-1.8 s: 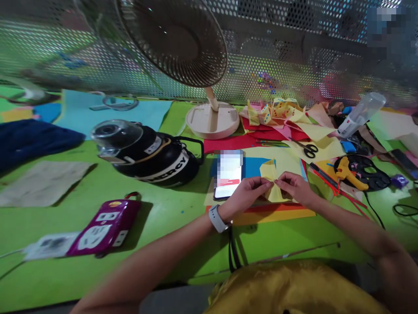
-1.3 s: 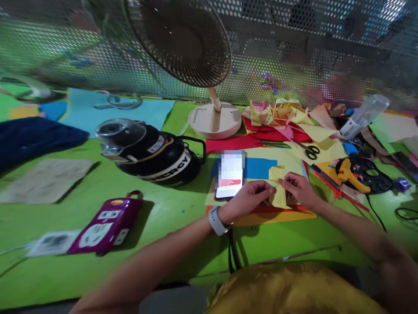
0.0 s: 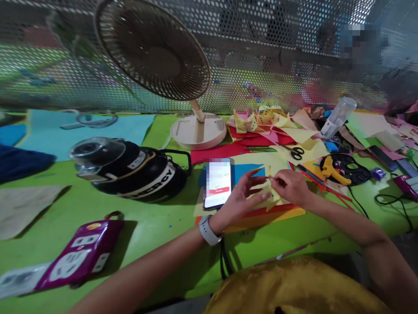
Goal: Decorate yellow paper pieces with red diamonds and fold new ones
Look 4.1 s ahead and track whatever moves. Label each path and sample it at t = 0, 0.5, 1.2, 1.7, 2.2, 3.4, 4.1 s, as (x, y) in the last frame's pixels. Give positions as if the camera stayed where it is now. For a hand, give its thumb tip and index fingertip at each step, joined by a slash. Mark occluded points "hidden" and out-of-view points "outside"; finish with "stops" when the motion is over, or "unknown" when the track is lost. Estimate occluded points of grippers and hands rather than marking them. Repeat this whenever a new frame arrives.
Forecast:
yellow hot glue gun: (330, 169) (330, 169) (330, 168) (346, 159) (365, 148) (275, 171) (274, 174)
smartphone with lit screen: (217, 183) (217, 183) (217, 183) (217, 183) (218, 181) (200, 186) (199, 179)
left hand: (270, 194)/(263, 171) (268, 194)/(266, 174) (258, 200)/(256, 188) (255, 201)/(257, 186) (230, 198)/(218, 167) (206, 201)/(186, 175) (211, 193)/(194, 173)
right hand: (270, 179)/(274, 185) (270, 184)/(267, 185) (334, 179)/(334, 169) (347, 170)/(352, 161) (361, 162)/(370, 150) (283, 183)/(278, 171) (282, 187)/(278, 174)

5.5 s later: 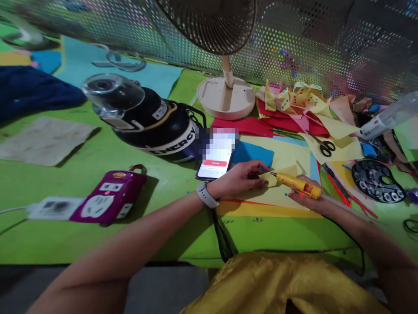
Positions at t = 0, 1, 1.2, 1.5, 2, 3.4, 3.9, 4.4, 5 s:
yellow hot glue gun: (300, 185) (297, 188) (297, 189) (296, 190) (294, 190) (293, 191) (334, 167) (368, 178) (366, 174)
left hand: (268, 182)/(269, 175) (264, 184)/(260, 185) (265, 186)/(261, 186) (265, 187)/(262, 187) (264, 188)/(263, 187) (265, 189)/(262, 187) (266, 189)/(261, 188) (266, 188)/(261, 187) (264, 187)/(265, 181)

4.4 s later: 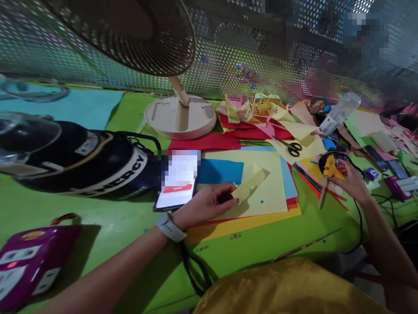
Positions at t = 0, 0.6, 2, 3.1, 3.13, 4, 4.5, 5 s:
yellow hot glue gun: (330, 167) (318, 168) stops
metal tweezers: (255, 143) (255, 143) (260, 125) (243, 141) (243, 141) (250, 137) (270, 167) (265, 175)
small red paper diamond: hidden hidden hidden hidden hidden hidden (241, 182) (237, 191)
left hand: (240, 200)/(235, 201) (238, 200)/(239, 193) (237, 198)/(240, 192) (238, 199)/(242, 193) (238, 199)/(242, 193) (238, 198)/(241, 192) (239, 196)/(238, 194) (238, 197)/(238, 195)
right hand: (331, 176)/(337, 161) (287, 150)/(286, 146) (259, 124)/(257, 124) (235, 144)/(233, 143) (235, 144)/(233, 143) (240, 139)/(241, 138) (262, 165)/(264, 164) (257, 175)/(259, 174)

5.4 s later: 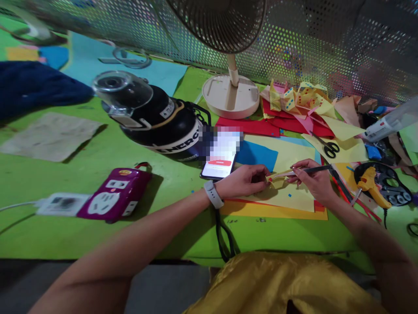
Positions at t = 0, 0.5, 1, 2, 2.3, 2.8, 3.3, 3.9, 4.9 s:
folded yellow paper piece: (280, 181) (280, 181) (280, 181) (280, 181) (281, 181) (281, 185) (279, 187) (284, 173) (290, 173)
metal tweezers: (302, 172) (303, 172) (304, 175) (305, 175) (304, 175) (296, 172) (293, 182) (306, 167) (325, 158)
small red paper diamond: (270, 180) (269, 179) (270, 179) (270, 180) (270, 180) (271, 186) (275, 178) (281, 168) (278, 164)
left hand: (270, 185)/(269, 183) (271, 183)/(269, 184) (271, 183)/(269, 184) (271, 184)/(267, 186) (270, 185)/(267, 186) (273, 192)/(267, 190) (274, 188)/(266, 194) (266, 160)/(264, 164) (279, 177)/(273, 182)
right hand: (292, 169)/(292, 169) (293, 170)/(293, 169) (294, 173)/(294, 171) (296, 174)/(296, 171) (293, 174)/(294, 172) (291, 182)/(282, 175) (287, 189)/(275, 185) (296, 172)/(291, 166) (318, 160)/(309, 146)

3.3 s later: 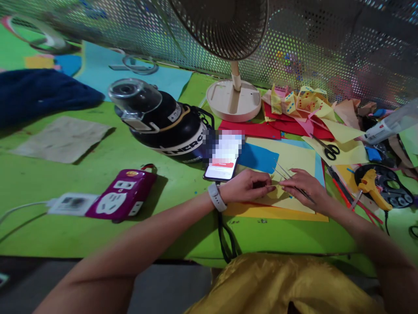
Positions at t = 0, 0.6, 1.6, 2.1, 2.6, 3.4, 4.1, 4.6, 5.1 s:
folded yellow paper piece: (280, 188) (285, 174) (291, 174) (286, 176) (285, 173) (282, 171) (282, 168) (281, 168) (278, 171)
yellow hot glue gun: (370, 184) (370, 184) (370, 184) (370, 184) (370, 184) (367, 183) (392, 179) (324, 164) (302, 178)
metal tweezers: (294, 183) (307, 168) (329, 161) (326, 151) (316, 167) (305, 163) stops
small red paper diamond: (276, 179) (281, 170) (279, 166) (274, 169) (272, 165) (270, 162) stops
left hand: (275, 189)/(267, 195) (267, 162)/(265, 165) (280, 178)/(274, 183) (275, 179)/(271, 184) (272, 178)/(270, 182) (272, 173)/(268, 178) stops
right hand: (288, 190)/(276, 186) (296, 174)/(292, 168) (318, 162)/(309, 148) (341, 141)/(309, 139) (310, 172)/(304, 166) (376, 192)/(386, 180) (387, 189)/(397, 178) (310, 175)/(308, 173) (292, 189)/(294, 185)

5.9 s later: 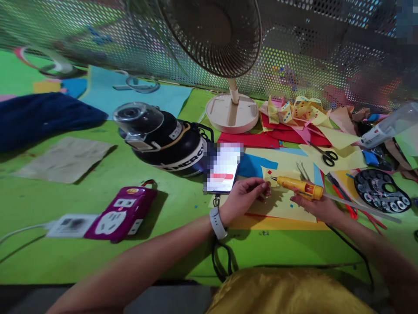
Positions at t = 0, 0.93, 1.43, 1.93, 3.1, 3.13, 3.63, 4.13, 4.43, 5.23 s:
yellow hot glue gun: (300, 187) (299, 187) (307, 189) (314, 190) (367, 185) stops
metal tweezers: (304, 172) (304, 172) (304, 172) (304, 172) (309, 179) (308, 178) (318, 162) (316, 153) (302, 142) (269, 146)

